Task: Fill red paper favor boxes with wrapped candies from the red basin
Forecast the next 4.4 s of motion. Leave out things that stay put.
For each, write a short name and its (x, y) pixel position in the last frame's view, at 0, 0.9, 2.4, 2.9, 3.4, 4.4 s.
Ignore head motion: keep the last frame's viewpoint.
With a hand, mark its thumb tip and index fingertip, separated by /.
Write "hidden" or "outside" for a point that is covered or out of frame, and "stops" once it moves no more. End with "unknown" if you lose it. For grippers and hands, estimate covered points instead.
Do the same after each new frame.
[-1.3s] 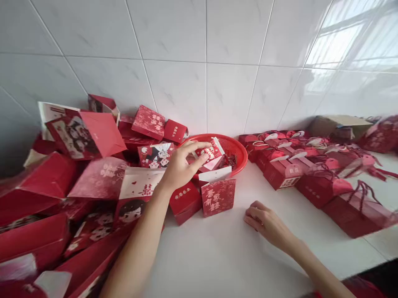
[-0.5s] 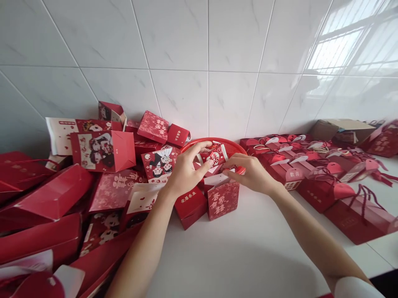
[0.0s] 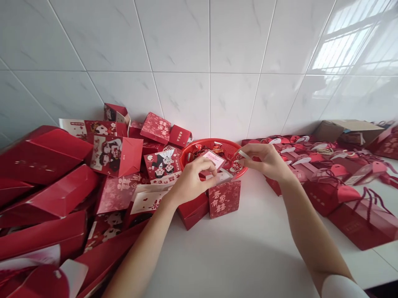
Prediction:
red floral favor box with gold characters: (225, 196) (226, 198) (256, 188) hidden hidden hidden
red favor box with rope handles and gold emblem: (193, 211) (193, 211) (193, 211) (193, 211) (193, 211) (214, 223)
left hand: (220, 176)/(216, 179) (220, 186)/(223, 176) (225, 183)/(223, 169) (235, 201)/(240, 202) (239, 223)/(245, 222) (198, 191)/(198, 179)
right hand: (236, 161)/(236, 160) (232, 185)/(226, 173) (270, 173)/(264, 172) unknown

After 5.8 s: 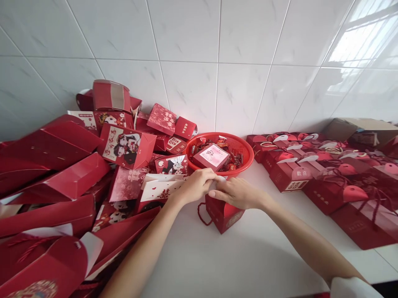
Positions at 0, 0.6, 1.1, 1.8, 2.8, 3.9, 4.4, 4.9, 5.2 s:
red favor box with rope handles and gold emblem: (224, 210) (221, 210) (221, 205) (226, 206) (228, 203) stops
small red box with pink top: (212, 157) (212, 157) (212, 157) (210, 154) (213, 136) (216, 137) stops
left hand: (212, 179)/(224, 183) (225, 187)/(220, 184) (197, 198)/(211, 179) (203, 204)/(219, 184) (206, 204)/(220, 185) (219, 181)/(222, 171) (213, 158)/(213, 157) (210, 157)/(211, 155) (206, 158)/(209, 156)
right hand: (208, 192)/(222, 200) (242, 196)/(243, 193) (241, 198)/(241, 195) (214, 151)/(218, 147) (219, 124)/(226, 120) (228, 154)/(228, 149) (232, 168)/(225, 165) (226, 154)/(226, 155) (233, 151)/(233, 153)

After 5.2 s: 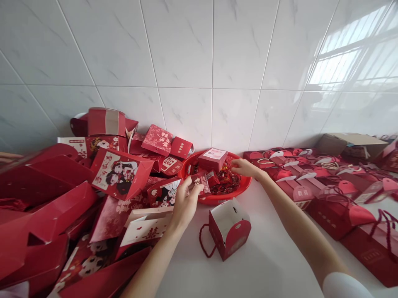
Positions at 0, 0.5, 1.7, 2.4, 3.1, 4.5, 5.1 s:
bunch of red wrapped candies: (200, 183) (198, 182) (193, 179) (193, 178) (192, 178) hidden hidden
left hand: (203, 182)/(206, 180) (202, 181)/(203, 179) (193, 177)/(192, 168) (193, 177)/(190, 166) (193, 177)/(189, 167) (222, 218)/(226, 213) (211, 231)/(222, 208)
right hand: (231, 171)/(232, 173) (228, 177)/(224, 177) (202, 190)/(202, 185) (228, 177)/(231, 177) (206, 192)/(206, 190) (230, 185)/(223, 189) (226, 204)/(221, 194)

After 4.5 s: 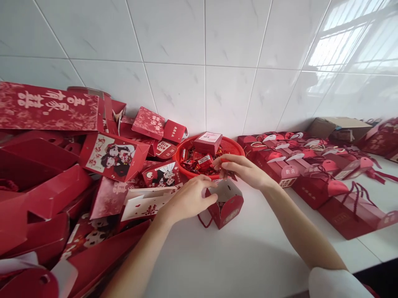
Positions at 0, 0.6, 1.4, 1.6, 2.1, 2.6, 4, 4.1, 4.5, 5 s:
left hand: (215, 194)/(218, 190) (204, 205)/(215, 187) (214, 207)/(219, 193) (215, 207)/(219, 193) (214, 208)/(219, 196) (209, 213)/(228, 182) (221, 181)/(227, 181) (215, 182)/(226, 179) (223, 197)/(229, 185) (227, 205)/(228, 193)
right hand: (222, 164)/(216, 168) (218, 181)/(214, 173) (216, 177)/(209, 171) (213, 177)/(212, 173) (198, 172)/(193, 173) (209, 157)/(212, 161) (230, 223)/(238, 215) (234, 218)/(239, 212) (236, 204)/(239, 201) (238, 195)/(237, 195)

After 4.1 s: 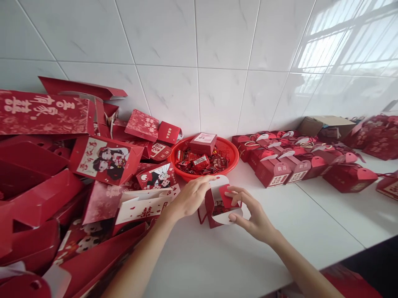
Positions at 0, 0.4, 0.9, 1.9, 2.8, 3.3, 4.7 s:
red favor box with rope handles and gold emblem: (221, 204) (224, 207) (225, 207) (217, 216) (322, 180) (356, 168) (347, 172)
red favor box with oval window: hidden hidden hidden (184, 157) (184, 157) (184, 157) (228, 182)
left hand: (210, 181)/(221, 178) (218, 195)/(224, 184) (222, 203)/(223, 191) (224, 185)/(223, 160) (216, 182)/(216, 177) (213, 180)/(214, 177) (193, 158)/(205, 156)
right hand: (228, 215)/(234, 209) (231, 202)/(234, 199) (233, 193)/(232, 193) (218, 185)/(228, 192) unknown

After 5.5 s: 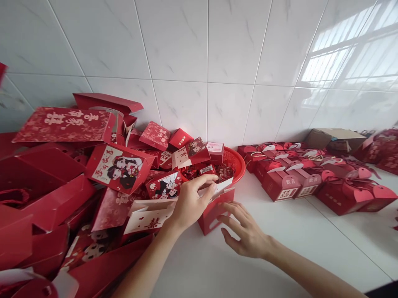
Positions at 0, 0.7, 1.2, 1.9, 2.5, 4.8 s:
red favor box with oval window: (216, 210) (211, 206) (216, 221) (217, 227) stops
left hand: (216, 183)/(219, 179) (209, 183)/(218, 185) (213, 188)/(220, 188) (204, 170)/(207, 176) (210, 177)/(212, 180) (210, 181)/(212, 181)
right hand: (228, 228)/(218, 224) (217, 167)/(220, 166) (216, 175)/(220, 171) (217, 170)/(221, 167) (229, 169)/(225, 166) unknown

